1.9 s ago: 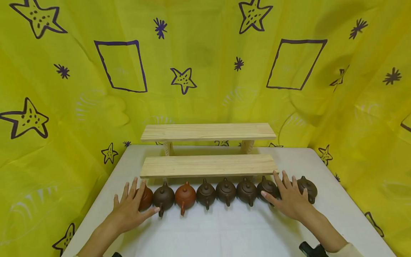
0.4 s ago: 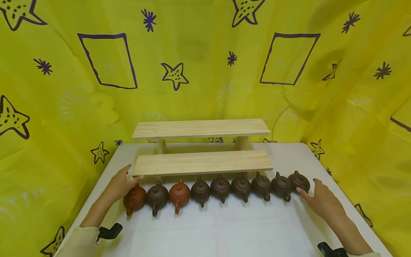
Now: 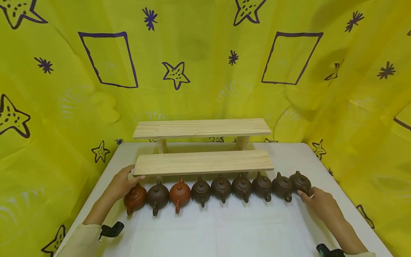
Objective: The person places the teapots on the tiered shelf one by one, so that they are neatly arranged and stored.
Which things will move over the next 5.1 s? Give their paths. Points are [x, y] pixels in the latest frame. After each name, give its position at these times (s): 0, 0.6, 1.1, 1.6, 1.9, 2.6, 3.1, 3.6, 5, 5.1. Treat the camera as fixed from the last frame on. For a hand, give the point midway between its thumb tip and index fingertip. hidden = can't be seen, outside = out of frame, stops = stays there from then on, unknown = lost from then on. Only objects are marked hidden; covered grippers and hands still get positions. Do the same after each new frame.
dark brown clay teapot: [300, 183] [300, 184] [300, 183] [300, 171] [297, 151] [269, 123] [258, 123] stops
right hand: [309, 197] [308, 195] [308, 195] [311, 184] [306, 165] [277, 133] [266, 130] [264, 128] [289, 199] [289, 200]

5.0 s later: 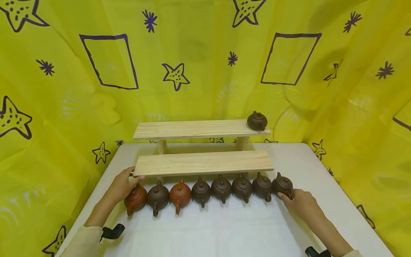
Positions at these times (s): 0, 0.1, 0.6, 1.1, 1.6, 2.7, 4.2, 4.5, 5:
dark brown clay teapot: [282, 186] [282, 186] [282, 186] [284, 185] [288, 162] [241, 126] [238, 120] stops
right hand: [289, 199] [289, 200] [290, 201] [293, 199] [295, 178] [250, 138] [254, 141] [263, 161] [271, 196]

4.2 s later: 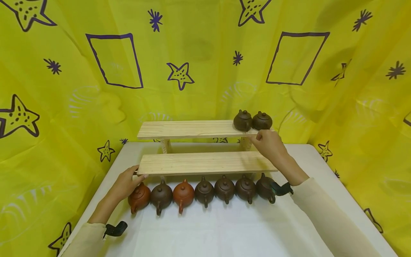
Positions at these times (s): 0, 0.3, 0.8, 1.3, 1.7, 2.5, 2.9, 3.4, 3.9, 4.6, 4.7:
dark brown clay teapot: [265, 187] [265, 187] [265, 187] [266, 186] [266, 187] [269, 189] [257, 167] [228, 136] [223, 122] stops
right hand: [259, 142] [268, 161] [275, 198] [273, 202] [274, 203] [279, 206] [266, 184] [237, 149] [229, 132] [228, 128] [227, 128]

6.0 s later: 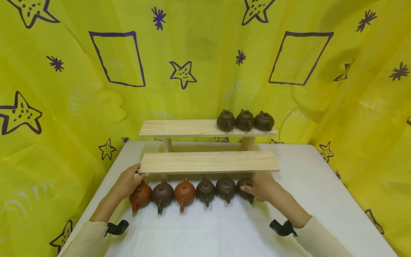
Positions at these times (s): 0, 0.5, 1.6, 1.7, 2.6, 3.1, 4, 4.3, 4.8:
dark brown clay teapot: [245, 186] [247, 187] [251, 189] [250, 189] [220, 145] [209, 125] [206, 122] stops
right hand: [251, 192] [255, 202] [260, 205] [260, 204] [228, 159] [216, 137] [208, 131] [210, 134] [227, 152]

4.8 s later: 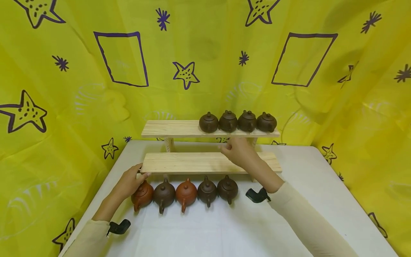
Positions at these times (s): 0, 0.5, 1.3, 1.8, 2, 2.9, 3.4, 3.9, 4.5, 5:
dark brown clay teapot: [227, 189] [227, 189] [228, 189] [229, 190] [228, 188] [193, 138] [187, 125] stops
right hand: [229, 152] [235, 198] [235, 205] [237, 205] [236, 204] [199, 152] [190, 137] [188, 133] [189, 132] [194, 144]

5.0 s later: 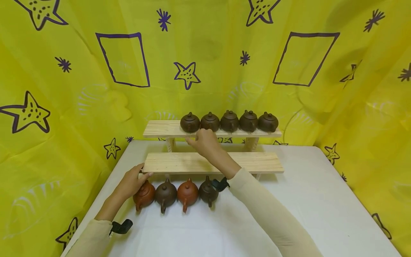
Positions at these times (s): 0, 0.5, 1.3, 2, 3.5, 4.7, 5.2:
dark brown clay teapot: [208, 191] [208, 191] [209, 192] [223, 194] [268, 158] stops
right hand: [195, 144] [210, 191] [217, 208] [233, 210] [275, 172] [203, 214] [198, 214]

